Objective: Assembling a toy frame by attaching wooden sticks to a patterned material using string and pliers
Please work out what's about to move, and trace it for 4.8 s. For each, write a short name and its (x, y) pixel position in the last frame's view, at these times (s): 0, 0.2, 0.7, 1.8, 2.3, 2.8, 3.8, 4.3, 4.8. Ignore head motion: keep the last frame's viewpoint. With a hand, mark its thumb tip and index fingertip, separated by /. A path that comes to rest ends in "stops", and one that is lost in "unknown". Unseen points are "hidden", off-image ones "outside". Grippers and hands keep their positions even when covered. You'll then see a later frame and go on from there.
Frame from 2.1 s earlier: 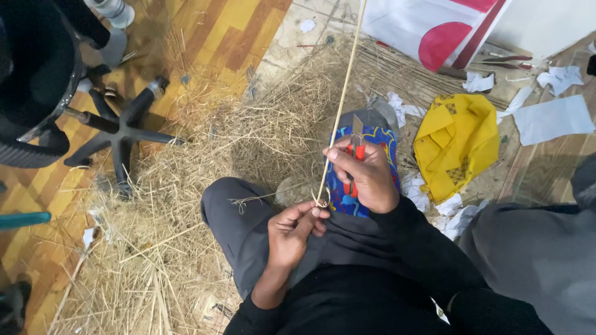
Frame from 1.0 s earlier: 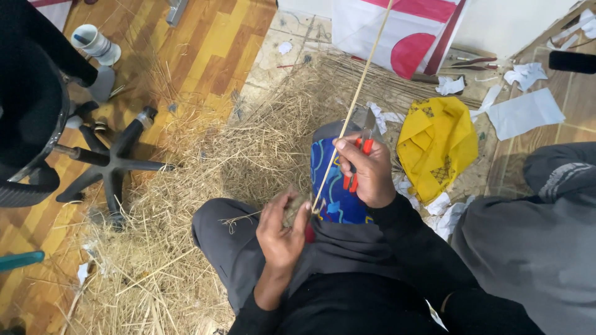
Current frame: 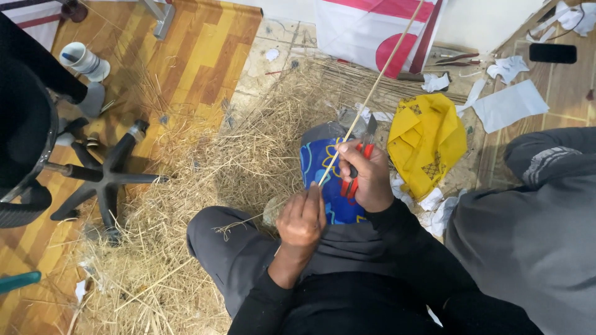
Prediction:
thin bamboo stick: (352, 128) (354, 132) (354, 141) (357, 154) (352, 158) (342, 164) (341, 166) (339, 171) (337, 171)
red utility knife: (360, 158) (367, 154) (376, 147) (389, 143) (390, 144) (357, 191) (358, 182) (364, 173) (351, 197)
left hand: (320, 187)/(317, 184) (318, 193)/(315, 188) (320, 195)/(318, 190) (317, 206)/(315, 202) (318, 208)/(321, 209) (319, 205)/(322, 208) (313, 211)/(314, 210) (314, 217)/(314, 217) (310, 222)/(309, 219)
right hand: (343, 148)/(340, 151) (347, 141)/(345, 143) (357, 132)/(355, 133) (376, 127)/(376, 129) (377, 127)/(374, 131) (348, 193)/(346, 189) (354, 185)/(349, 180) (352, 176)/(357, 172) (337, 200)/(339, 199)

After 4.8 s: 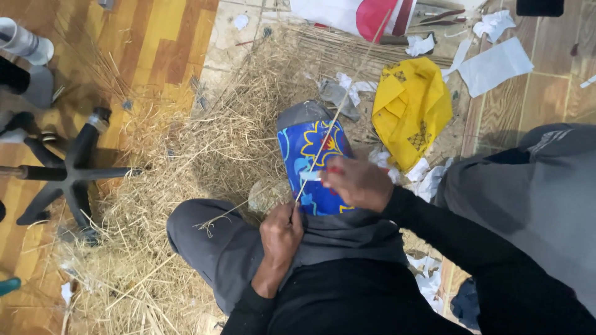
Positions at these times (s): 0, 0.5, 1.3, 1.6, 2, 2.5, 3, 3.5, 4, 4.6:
thin bamboo stick: (321, 149) (318, 157) (318, 154) (315, 158) (310, 170) (299, 160) (309, 152) (306, 156) (303, 169) (302, 175)
red utility knife: (337, 177) (352, 141) (345, 147) (342, 150) (357, 130) (365, 120) (329, 164) (327, 173) (333, 158) (332, 159)
left hand: (296, 205)/(296, 203) (290, 212)/(290, 210) (301, 191)/(300, 191) (290, 205)/(290, 206) (290, 212)/(289, 215) (281, 219)/(287, 222) (285, 229)/(291, 233) (298, 201)/(297, 196) stops
right hand: (322, 182)/(325, 179) (340, 146)/(342, 142) (333, 153)/(340, 146) (332, 157)/(334, 150) (349, 133)/(350, 127) (367, 112)/(363, 115) (313, 162)/(303, 161) (301, 171)/(306, 174) (310, 145)/(311, 147) (310, 147)/(306, 146)

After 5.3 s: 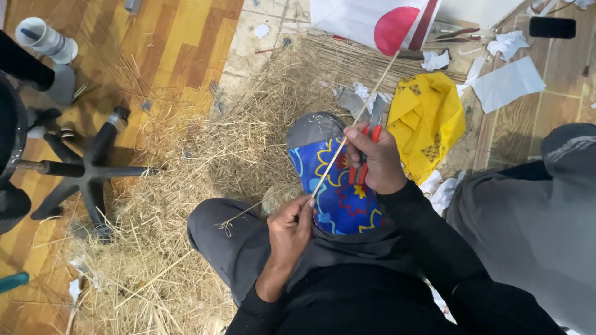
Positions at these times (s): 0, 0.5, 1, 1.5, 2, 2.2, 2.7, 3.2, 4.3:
thin bamboo stick: (322, 180) (324, 180) (315, 191) (310, 199) (307, 211) (313, 196) (309, 183) (315, 185) (310, 202)
red utility knife: (367, 149) (362, 152) (350, 167) (340, 180) (346, 160) (338, 180) (376, 156) (377, 152) (347, 168)
blue patterned cloth: (335, 187) (335, 187) (335, 187) (335, 187) (335, 187) (335, 187) (334, 177) (326, 164) (326, 164)
left hand: (311, 199)/(315, 198) (315, 196)/(317, 194) (311, 194)/(315, 196) (307, 203)/(311, 204) (305, 213)/(310, 216) (310, 199)/(317, 200) (306, 186)/(311, 188) (312, 186)/(316, 186) (306, 204)/(312, 207)
right hand: (349, 130)/(347, 129) (339, 143)/(342, 143) (343, 174)/(335, 167) (332, 187)/(326, 180) (339, 166)/(333, 158) (332, 186)/(326, 179) (358, 161)/(369, 161) (366, 147)/(376, 136) (338, 178)/(330, 171)

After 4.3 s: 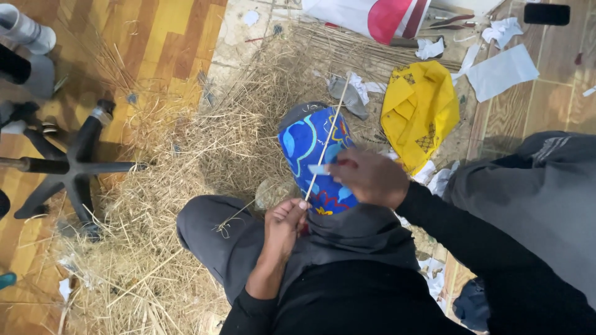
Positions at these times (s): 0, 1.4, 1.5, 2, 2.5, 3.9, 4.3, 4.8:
thin bamboo stick: (306, 201) (301, 214) (301, 214) (300, 214) (305, 200) (290, 219) (278, 193) (322, 129)
red utility knife: (345, 167) (343, 161) (355, 137) (364, 103) (363, 140) (390, 93) (349, 161) (356, 150)
left hand: (303, 203)/(308, 206) (301, 217)/(306, 218) (300, 219)/(306, 218) (300, 215)/(306, 216) (302, 213)/(306, 208) (289, 224)/(292, 219) (275, 199)/(275, 196) (259, 136)/(261, 122)
right hand: (335, 178)/(327, 170) (335, 172)/(326, 162) (347, 145)/(341, 136) (356, 110)/(353, 102) (347, 144)/(343, 137) (381, 89)/(383, 80) (341, 153)/(335, 147) (339, 155)/(338, 154)

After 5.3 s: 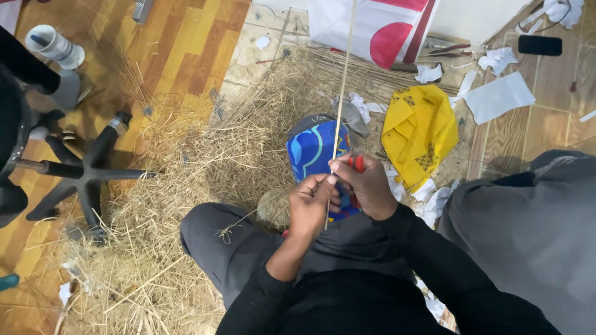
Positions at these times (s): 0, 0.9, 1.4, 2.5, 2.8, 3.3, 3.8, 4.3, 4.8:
thin bamboo stick: (341, 112) (337, 129) (336, 137) (331, 146) (331, 141) (329, 149) (326, 154) (326, 150) (324, 154)
red utility knife: (356, 166) (342, 176) (349, 175) (350, 158) (340, 177) (345, 167) (349, 152) (345, 159) (338, 177)
left hand: (332, 179)/(334, 180) (311, 192)/(317, 194) (311, 204)/(317, 206) (305, 219)/(310, 222) (304, 215)/(309, 218) (302, 226)/(308, 229) (298, 234)/(305, 238) (308, 196)/(313, 199) (305, 215)/(309, 214)
right hand: (334, 165)/(336, 164) (332, 184)/(325, 174) (346, 177)/(337, 174) (344, 166)/(338, 162) (331, 185)/(320, 176) (340, 174)/(334, 170) (342, 157)/(338, 152) (334, 168)/(333, 167) (331, 186)/(323, 178)

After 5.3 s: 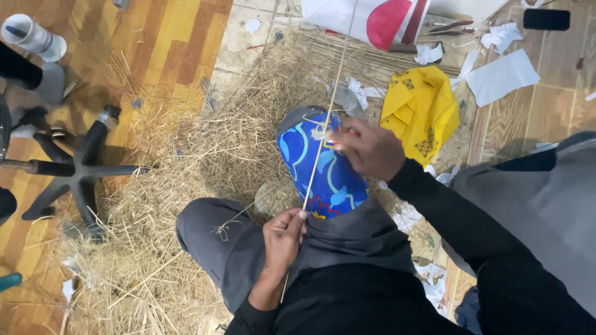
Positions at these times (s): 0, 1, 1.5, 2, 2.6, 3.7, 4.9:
thin bamboo stick: (319, 152) (333, 136) (325, 141) (320, 144) (317, 148) (315, 154) (315, 137)
red utility knife: (347, 138) (350, 145) (354, 123) (346, 149) (344, 149) (337, 154) (338, 163)
left hand: (303, 214)/(307, 212) (312, 193)/(319, 192) (305, 199)/(308, 197) (305, 189)/(309, 189) (302, 190)/(303, 189) (295, 207)/(294, 202) (304, 187)/(306, 183)
right hand: (336, 146)/(330, 138) (328, 150)/(335, 159) (331, 125)/(336, 130) (336, 156)/(335, 153) (333, 158)/(335, 155) (330, 160)/(332, 160) (328, 170)/(324, 163)

